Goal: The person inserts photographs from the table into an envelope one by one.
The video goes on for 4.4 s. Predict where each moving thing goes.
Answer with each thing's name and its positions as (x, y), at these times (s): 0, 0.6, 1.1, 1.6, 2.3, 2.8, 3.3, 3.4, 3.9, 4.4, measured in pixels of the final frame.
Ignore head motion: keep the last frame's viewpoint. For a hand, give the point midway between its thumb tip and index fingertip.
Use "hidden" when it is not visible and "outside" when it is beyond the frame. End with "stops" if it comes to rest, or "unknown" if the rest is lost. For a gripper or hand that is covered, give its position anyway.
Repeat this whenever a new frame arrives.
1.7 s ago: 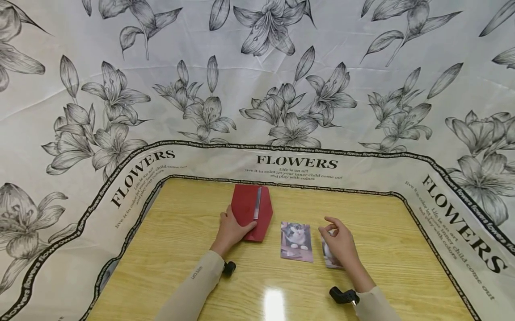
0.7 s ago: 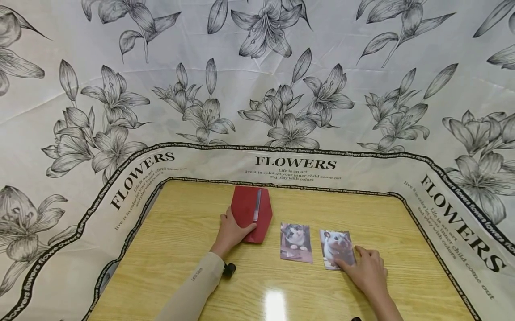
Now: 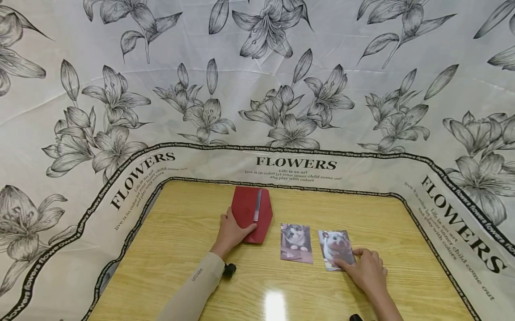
white hamster photograph: (336, 249) (336, 248) (335, 249) (332, 234) (305, 215) (290, 209) (276, 205) (274, 205) (270, 205) (267, 205)
right hand: (351, 255) (353, 252) (356, 251) (353, 238) (325, 219) (310, 212) (297, 209) (295, 209) (291, 208) (285, 207)

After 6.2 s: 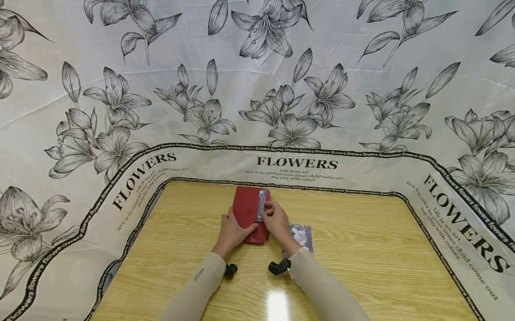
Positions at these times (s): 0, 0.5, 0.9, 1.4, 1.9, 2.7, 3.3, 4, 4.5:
gray and white cat photograph: (301, 238) (301, 238) (301, 238) (301, 238) (301, 238) (301, 238) (293, 246) stops
right hand: (271, 207) (269, 206) (268, 206) (268, 207) (276, 208) (299, 221) (312, 235) (312, 245) (311, 247)

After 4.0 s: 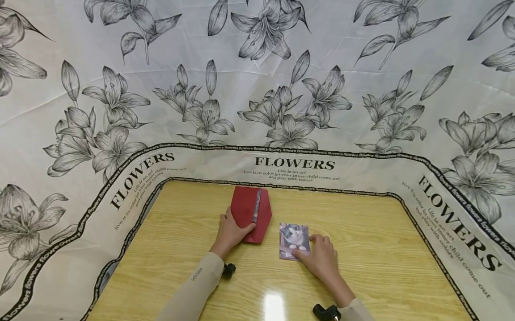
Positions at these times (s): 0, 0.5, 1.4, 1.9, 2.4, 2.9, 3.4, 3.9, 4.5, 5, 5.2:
gray and white cat photograph: (294, 242) (292, 242) (292, 241) (292, 235) (289, 215) (281, 209) (270, 206) (265, 206) (262, 206) stops
right hand: (309, 244) (309, 246) (311, 242) (313, 234) (309, 218) (300, 212) (290, 209) (283, 208) (276, 209) (272, 208) (271, 209)

